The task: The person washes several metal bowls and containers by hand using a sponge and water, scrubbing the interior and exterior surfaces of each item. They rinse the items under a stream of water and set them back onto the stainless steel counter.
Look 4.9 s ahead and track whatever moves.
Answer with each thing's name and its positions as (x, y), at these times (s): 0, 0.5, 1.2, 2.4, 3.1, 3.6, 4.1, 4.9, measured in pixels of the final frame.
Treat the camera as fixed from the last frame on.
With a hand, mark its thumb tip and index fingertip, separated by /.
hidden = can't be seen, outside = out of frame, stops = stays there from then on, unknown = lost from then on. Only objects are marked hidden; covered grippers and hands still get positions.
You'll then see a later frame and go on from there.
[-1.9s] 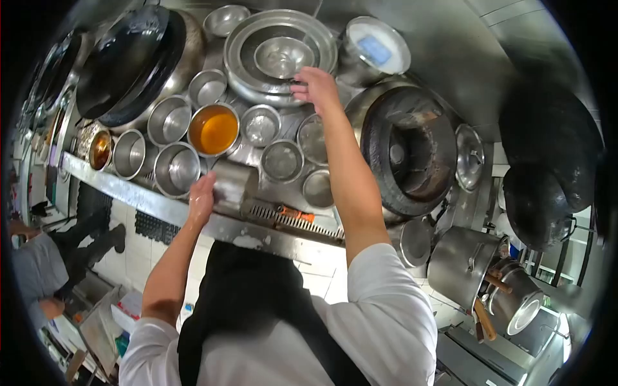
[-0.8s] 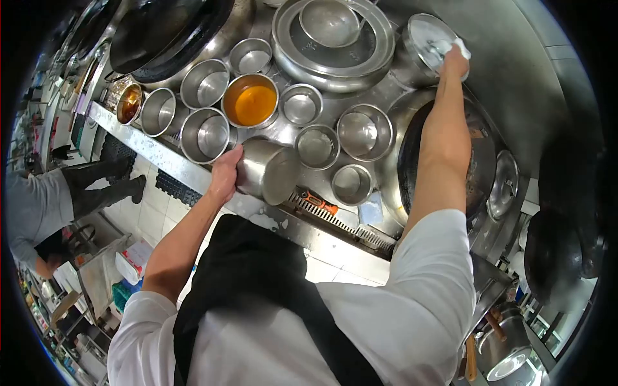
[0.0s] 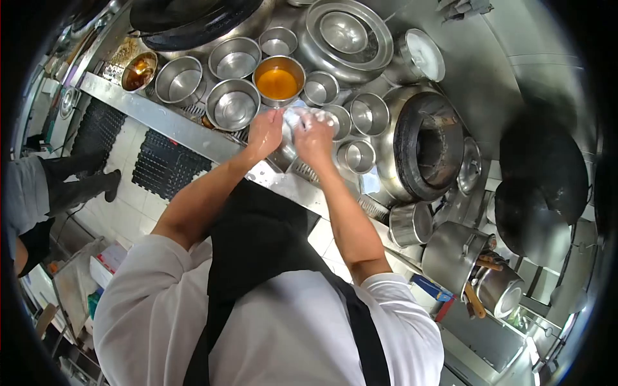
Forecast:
large steel canister: (286, 143) (269, 148) (276, 152) (313, 131) (297, 145) (302, 126) (302, 154) (306, 153)
blue and green sponge: (309, 120) (301, 125) (307, 124) (353, 124) (322, 122) (320, 161) (304, 150) (292, 153)
left hand: (283, 112)/(281, 124) (272, 113)/(268, 121) (290, 115)/(286, 118) (280, 101)/(287, 103) (290, 110)/(290, 114) (281, 114)/(294, 110) (284, 133)/(276, 122) (305, 139)/(300, 124)
right hand: (300, 122)/(301, 110) (299, 131)/(305, 118) (305, 129)/(311, 119) (349, 126)/(350, 118) (310, 135)/(321, 113) (339, 139)/(319, 129) (292, 150)/(293, 141) (274, 158)/(271, 155)

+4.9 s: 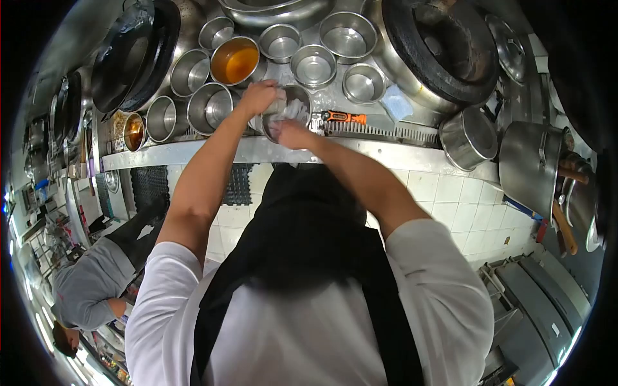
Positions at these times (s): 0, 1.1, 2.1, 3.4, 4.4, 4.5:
blue and green sponge: (290, 118) (294, 101) (286, 112) (395, 134) (403, 139) (403, 141)
left hand: (285, 99)/(278, 87) (268, 101)/(265, 99) (263, 106)/(264, 92) outside outside outside
right hand: (272, 132)/(270, 130) (290, 119)/(287, 105) (283, 123)/(288, 115) (406, 133)/(389, 120) (415, 138)/(400, 122) (414, 141)/(400, 125)

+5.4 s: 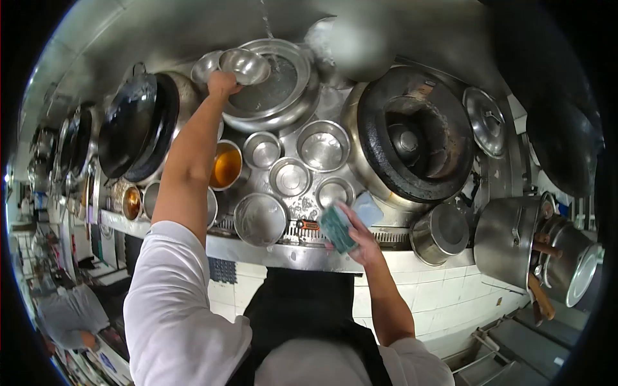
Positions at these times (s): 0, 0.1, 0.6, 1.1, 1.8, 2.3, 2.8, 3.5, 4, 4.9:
blue and green sponge: (337, 228) (320, 208) (323, 43) (316, 55) (341, 215) (277, 142) (234, 175) (248, 200) (217, 163) (191, 199)
shallow steel bowl: (244, 67) (248, 74) (237, 90) stops
wide steel canister: (323, 146) (323, 146) (323, 146) (323, 146) (318, 141) (276, 169) (242, 192) (226, 160) (227, 161) (217, 144)
left hand: (236, 87)/(229, 83) (236, 97)/(232, 92) (187, 235)/(187, 228) (278, 241)/(273, 226) (319, 143)/(316, 141) (254, 163)/(257, 168) (212, 185)/(215, 188) (189, 173)/(191, 162) (186, 164)/(201, 160) (175, 155)/(185, 151)
right hand: (353, 230)/(339, 207) (328, 213)/(321, 184) (313, 51)/(327, 36) (314, 64)/(318, 48) (346, 219)/(348, 199) (272, 154)/(271, 136) (232, 185)/(233, 167) (245, 196)/(252, 180) (219, 185)/(204, 159) (191, 220)/(183, 198)

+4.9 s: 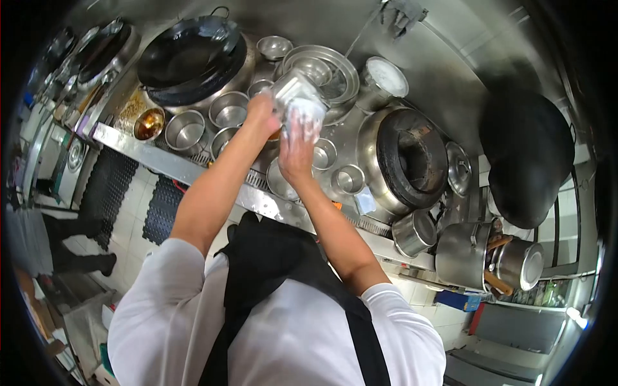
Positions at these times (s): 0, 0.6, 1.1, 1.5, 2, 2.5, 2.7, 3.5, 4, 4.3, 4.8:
large steel canister: (283, 179) (283, 179) (283, 179) (283, 179) (283, 179) (283, 179) (283, 179) (279, 170) (275, 167) (283, 172) (283, 172)
blue and green sponge: (305, 114) (329, 122) (335, 100) (312, 113) (330, 135) (342, 124) (325, 150) hidden hidden hidden hidden
wide steel canister: (295, 99) (298, 110) (302, 126) (296, 140) (299, 130) (305, 138) (302, 125) (343, 189) (355, 165) stops
medium steel cup: (323, 153) (323, 153) (323, 153) (323, 153) (323, 153) (323, 153) (323, 153) (323, 153) (323, 153) (326, 139) (329, 130)
left hand: (269, 87)/(280, 88) (262, 100)/(274, 100) (276, 100)/(286, 110) (291, 106)/(283, 116) (258, 107)/(271, 106) (270, 114)/(278, 115) (270, 124)/(278, 118) (295, 195)/(287, 192) (312, 164)/(308, 159) (318, 153)/(307, 151) (346, 167)/(352, 153)
right hand: (287, 132)/(300, 110) (312, 130)/(328, 111) (323, 112)/(333, 95) (312, 118)/(308, 106) (330, 126)/(326, 116) (337, 127)/(344, 115) (342, 141)/(328, 135) (330, 203)/(335, 200) (341, 183)/(339, 181) (331, 178)/(332, 170) (313, 178)/(318, 168)

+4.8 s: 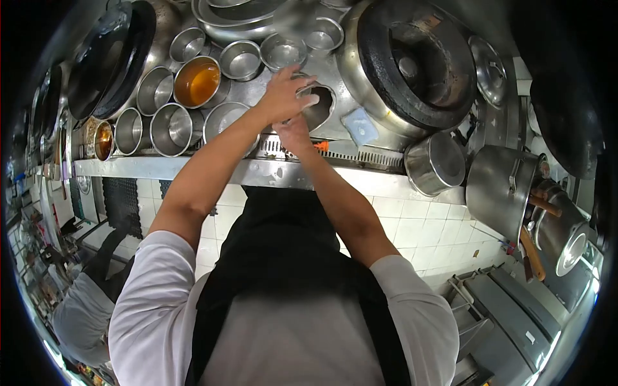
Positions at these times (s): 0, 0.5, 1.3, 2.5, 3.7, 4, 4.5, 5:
large steel canister: (230, 128) (230, 128) (230, 128) (230, 128) (259, 127) (288, 126) stops
blue and green sponge: hidden hidden (321, 102) (288, 116) (344, 121) (361, 103) (333, 35) outside
wide steel canister: (309, 104) (328, 106) (317, 101) (308, 106) (336, 113) stops
deep steel sauce canister: (198, 82) (198, 82) (198, 82) (198, 82) (198, 82) (198, 82) (200, 81) (216, 98)
left hand: (310, 99)/(314, 76) (327, 108)/(340, 84) (318, 93)/(322, 70) (292, 89)/(297, 75) (284, 155)/(283, 138) (251, 123)/(247, 104) (196, 81)/(196, 83) (186, 101)/(193, 103)
right hand: (272, 124)/(276, 107) (298, 133)/(297, 122) (303, 118)/(305, 107) (286, 122)/(283, 109) (340, 123)/(347, 109) (360, 110)/(370, 91) (335, 39)/(344, 23) outside

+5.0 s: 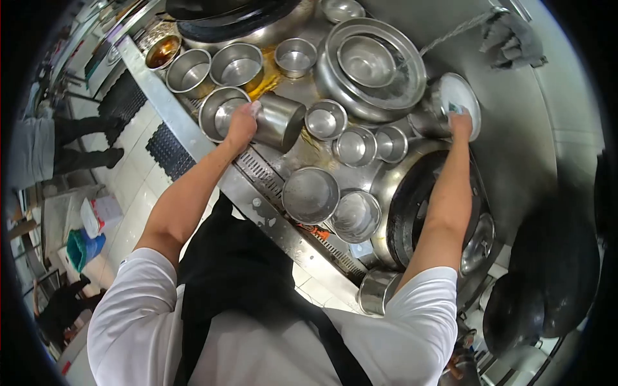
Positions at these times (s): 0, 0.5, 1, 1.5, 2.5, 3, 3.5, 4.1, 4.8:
blue and green sponge: (458, 111) (451, 104) (277, 132) (290, 135) (296, 133) (295, 143) (267, 152) (273, 152) (295, 144)
deep steel sauce canister: (277, 122) (268, 125) (272, 142) (274, 152) (278, 149) (277, 155) (274, 156) (269, 158) (275, 156)
left hand: (258, 105)/(259, 110) (246, 118)/(249, 116) (262, 124)/(263, 129) (259, 136)/(258, 141) (245, 147)/(247, 144) (256, 137)/(254, 143) (254, 136)/(255, 141) (246, 143)/(246, 145) (247, 145)/(247, 149)
right hand: (450, 110)/(461, 105) (455, 99)/(460, 101) (261, 142)/(269, 125) (281, 140)/(292, 125) (289, 137)/(300, 124) (284, 147)/(294, 136) (259, 160)/(265, 142) (262, 162)/(271, 143) (288, 146)/(296, 136)

